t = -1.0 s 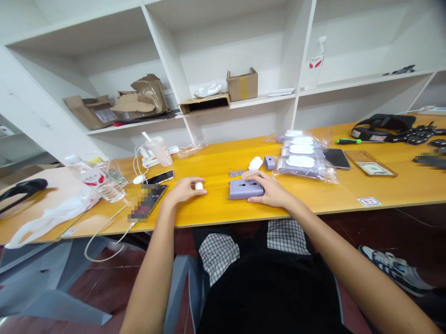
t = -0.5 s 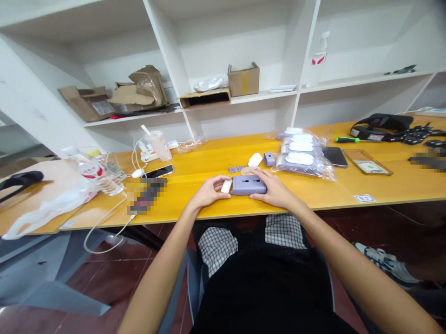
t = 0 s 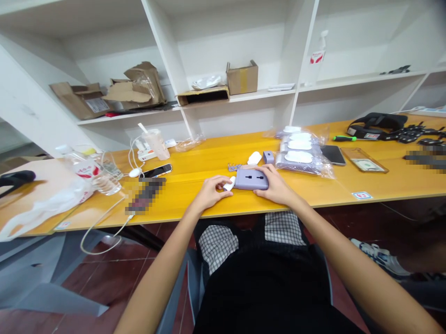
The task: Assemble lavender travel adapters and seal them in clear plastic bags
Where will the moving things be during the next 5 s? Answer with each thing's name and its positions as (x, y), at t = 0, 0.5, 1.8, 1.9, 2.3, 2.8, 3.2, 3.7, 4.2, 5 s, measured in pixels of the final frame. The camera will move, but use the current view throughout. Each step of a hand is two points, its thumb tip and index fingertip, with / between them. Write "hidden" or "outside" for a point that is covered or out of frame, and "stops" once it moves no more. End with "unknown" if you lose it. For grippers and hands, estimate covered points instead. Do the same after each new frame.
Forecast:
left hand: (233, 194)/(233, 185) (228, 197)/(231, 190) (233, 195)/(229, 186) (234, 195)/(230, 186) (235, 197)/(227, 193) (230, 197)/(228, 193) (229, 197)/(228, 191) (229, 198)/(228, 192) (229, 197)/(228, 192) (230, 195)/(232, 189)
right hand: (256, 191)/(252, 168) (255, 194)/(250, 173) (257, 192)/(251, 169) (257, 192)/(251, 169) (255, 196)/(250, 174) stops

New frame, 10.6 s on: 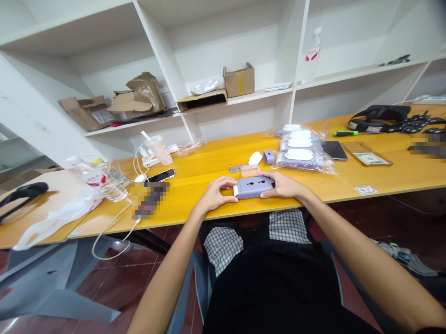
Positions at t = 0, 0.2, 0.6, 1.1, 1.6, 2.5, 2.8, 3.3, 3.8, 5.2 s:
lavender plastic housing: (254, 186) (253, 186) (254, 185) (257, 185) (265, 183) (266, 183) (265, 183) (256, 184) stops
small white end piece: (236, 189) (235, 186) (236, 186) (239, 186) (246, 185) (247, 186) (247, 185) (238, 185) (239, 185) hidden
translucent pink cap: (249, 170) (249, 170) (249, 170) (249, 170) (249, 170) (251, 169) (241, 184) (233, 185) (235, 186) (238, 182)
white oval pad: (255, 158) (255, 158) (255, 158) (255, 158) (256, 157) (243, 156) stops
left hand: (239, 200)/(238, 186) (234, 190)/(234, 176) (227, 182)/(227, 194) (227, 181)/(228, 186) (258, 158)/(250, 160) (247, 168)/(258, 168) (237, 180)/(246, 175) (242, 196)/(239, 176) (241, 199)/(238, 179) (242, 191)/(240, 171)
right hand: (260, 197)/(251, 176) (260, 196)/(251, 175) (260, 194)/(253, 173) (265, 195)/(256, 174) (273, 193)/(261, 171) (273, 193)/(262, 172) (273, 193)/(261, 172) (262, 193)/(256, 172) (263, 194)/(256, 172) (259, 191)/(255, 171)

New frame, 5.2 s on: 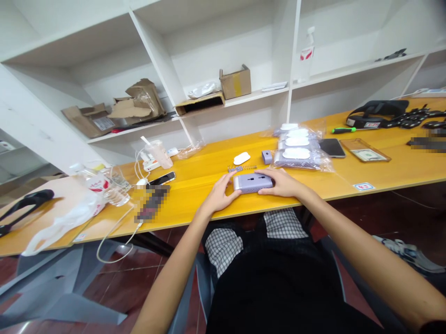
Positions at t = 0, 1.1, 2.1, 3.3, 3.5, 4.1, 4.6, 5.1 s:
lavender plastic housing: (254, 183) (253, 183) (241, 186) (212, 178) stops
translucent pink cap: (236, 184) (198, 184) stops
small flat lavender plate: (235, 170) (235, 170) (235, 170) (246, 182) (247, 187) (249, 191) stops
metal coil spring: (249, 167) (249, 167) (249, 167) (249, 167) (249, 167) (249, 167) (256, 180) (260, 179)
left hand: (240, 192)/(238, 172) (229, 188)/(229, 180) (236, 185)/(240, 178) (239, 189)/(241, 182) (242, 193)/(244, 180) (246, 193)/(244, 189) (248, 198)/(245, 194) (249, 198)/(245, 194)
right hand: (258, 192)/(253, 172) (274, 182)/(266, 174) (259, 184)/(258, 179) (258, 183)/(254, 185) (258, 179)/(257, 178) (260, 180)/(255, 172) (259, 170)/(262, 176) (258, 173)/(266, 179)

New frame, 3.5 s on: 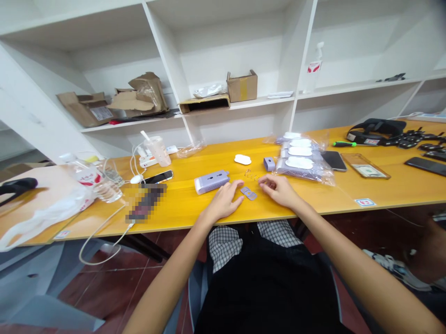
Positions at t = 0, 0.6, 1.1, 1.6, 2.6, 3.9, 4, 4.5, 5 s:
metal coil spring: (252, 176) (252, 176) (259, 187) (264, 186) (263, 188) (262, 193) (260, 194) (266, 193) (259, 194)
left hand: (243, 199)/(246, 186) (247, 200)/(245, 195) (249, 205)/(246, 200) stops
right hand: (260, 186)/(259, 184) (263, 187)/(257, 178) (263, 177)/(265, 183) (261, 180)/(269, 187) (249, 196)/(251, 197) (256, 204)/(246, 199) (255, 204)/(246, 200) (255, 203)/(248, 199) (252, 203)/(246, 201)

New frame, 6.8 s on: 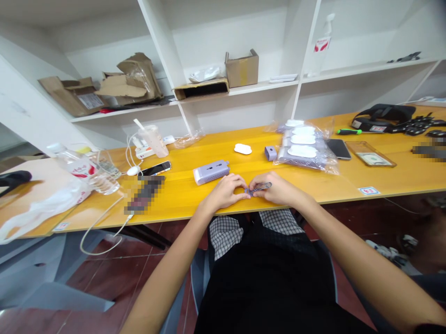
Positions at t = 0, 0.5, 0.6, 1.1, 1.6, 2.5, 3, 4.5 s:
metal coil spring: (262, 186) (260, 186) (260, 185) (261, 183) (267, 177) (271, 184) (276, 183) (268, 189)
right hand: (255, 194)/(249, 194) (257, 194)/(252, 193) (257, 195)/(253, 193) (252, 194)/(250, 192) (251, 191)/(254, 185) (261, 198)/(254, 195) stops

